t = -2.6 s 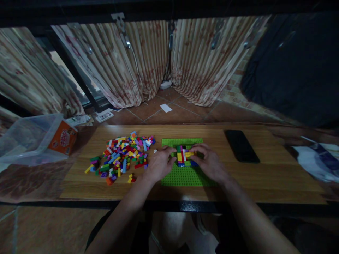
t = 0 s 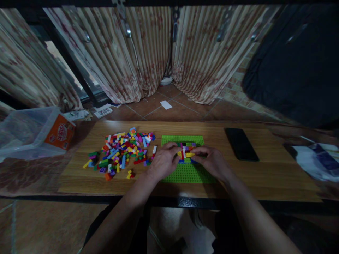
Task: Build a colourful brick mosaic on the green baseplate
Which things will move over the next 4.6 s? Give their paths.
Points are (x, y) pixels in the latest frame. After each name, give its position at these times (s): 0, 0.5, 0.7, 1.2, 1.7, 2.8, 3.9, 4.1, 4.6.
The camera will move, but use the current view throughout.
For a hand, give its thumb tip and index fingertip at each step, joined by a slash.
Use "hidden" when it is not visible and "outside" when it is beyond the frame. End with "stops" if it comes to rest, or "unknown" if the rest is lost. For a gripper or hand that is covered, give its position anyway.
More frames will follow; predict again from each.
left hand: (178, 157)/(185, 152) (183, 159)/(188, 152) (184, 161)/(188, 154) (187, 164)/(188, 157) (188, 166)/(188, 155) (113, 148)/(119, 145) (91, 161)/(96, 155) (93, 160)/(98, 157) (149, 151)/(148, 151)
right hand: (192, 157)/(190, 153) (193, 157)/(190, 154) (194, 155)/(190, 154) (193, 155)/(192, 155) (205, 143)/(205, 146) (198, 144)/(199, 145) (188, 149)/(189, 150) (187, 149)/(188, 150) (156, 161)/(157, 155)

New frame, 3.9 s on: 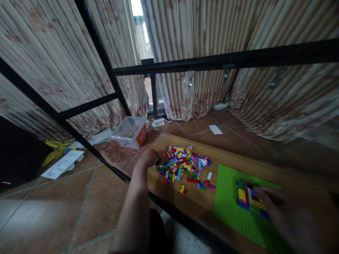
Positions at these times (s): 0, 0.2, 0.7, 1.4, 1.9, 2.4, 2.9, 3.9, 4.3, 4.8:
dark green brick: hidden hidden hidden (216, 182) (210, 174) (236, 179) (260, 191) (257, 193) stops
left hand: (156, 160)/(158, 157) (157, 160)/(160, 159) (214, 174)/(210, 173) (224, 179)/(218, 182) (211, 171)/(208, 174) (238, 180)/(231, 182) (245, 189)/(240, 191) (247, 191)/(241, 192) (245, 191)/(240, 193) (244, 192)/(241, 193)
right hand: (259, 191)/(258, 194) (257, 191)/(256, 192) (219, 187)/(219, 181) (218, 183)/(213, 186) (211, 187)/(208, 178) (239, 184)/(234, 178) (266, 195)/(256, 189) (263, 196)/(254, 190) stops

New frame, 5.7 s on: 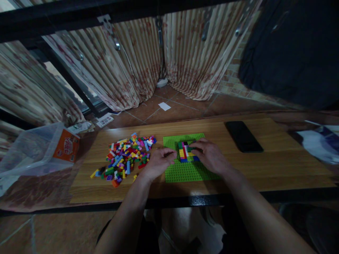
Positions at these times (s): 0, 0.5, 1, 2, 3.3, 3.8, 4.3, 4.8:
left hand: (178, 156)/(178, 157) (178, 156)/(178, 157) (178, 156)/(179, 158) (188, 163)/(190, 152) (186, 163)/(188, 150) (167, 156)/(170, 146) (156, 160)/(161, 159) (153, 158)/(159, 154)
right hand: (193, 150)/(188, 149) (193, 151)/(187, 150) (194, 150)/(188, 148) (198, 148)/(197, 148) (198, 146)/(198, 145) (184, 162)/(183, 141) (189, 157)/(192, 141) (184, 151)/(197, 139)

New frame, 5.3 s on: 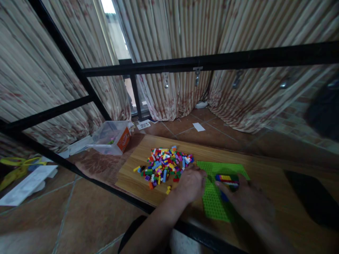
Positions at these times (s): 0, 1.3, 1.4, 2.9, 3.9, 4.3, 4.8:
small pink, red and white brick cluster: hidden hidden hidden hidden (185, 159) (191, 166) (208, 172)
left hand: (204, 180)/(206, 183) (186, 155)/(186, 149) (202, 166)/(199, 159) (176, 169)/(181, 166) (187, 162)/(190, 157) (193, 165)/(197, 162) (210, 173)/(205, 171)
right hand: (220, 181)/(239, 176) (231, 174)/(229, 168) (220, 179)/(217, 168) (198, 182)/(191, 171) (204, 180)/(197, 176) (205, 177)/(200, 170) (211, 172)/(209, 170)

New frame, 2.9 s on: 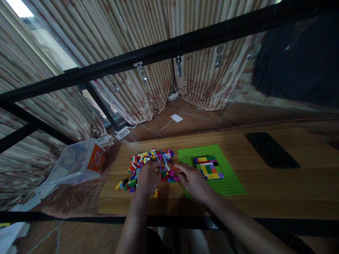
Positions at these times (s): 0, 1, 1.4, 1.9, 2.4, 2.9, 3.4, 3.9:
small pink, red and white brick cluster: hidden (163, 157) (169, 163) (184, 162) (183, 164) (183, 165) (191, 166) (188, 168)
left hand: (158, 170)/(162, 165) (165, 160)/(168, 153) (170, 161)/(174, 156) (185, 164)/(182, 163) (189, 168)/(188, 167) (191, 169)/(190, 164) (191, 165)/(192, 162) (189, 166)/(189, 165)
right hand: (180, 175)/(172, 167) (184, 171)/(177, 170) (183, 168)/(178, 163) (185, 162)/(185, 160) (188, 162)/(186, 161) (186, 162)/(185, 164) (191, 159)/(189, 159) (188, 161)/(189, 169)

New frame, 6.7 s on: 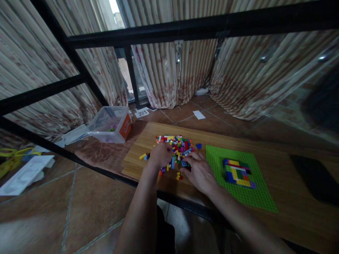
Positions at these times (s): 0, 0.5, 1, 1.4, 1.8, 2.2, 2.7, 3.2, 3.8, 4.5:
light blue brick: hidden hidden hidden hidden hidden hidden hidden (222, 165) (232, 160) (243, 159)
light blue brick: (184, 164) (207, 159) (235, 152) (244, 156) (230, 159) stops
left hand: (171, 152)/(174, 153) (175, 152)/(178, 154) (188, 156)/(191, 157) (207, 157)/(211, 157) (222, 166)/(226, 159) (224, 168)/(230, 162) (225, 169)/(230, 164) (221, 159)/(222, 155) (231, 159)/(231, 155) (226, 163)/(226, 155)
right hand: (183, 167)/(182, 163) (189, 160)/(185, 160) (237, 155)/(236, 152) (246, 157)/(242, 154) (233, 156)/(228, 160) (231, 156)/(226, 159) (230, 156)/(226, 160) (238, 153)/(230, 155) (239, 163)/(232, 158) (252, 161)/(241, 159)

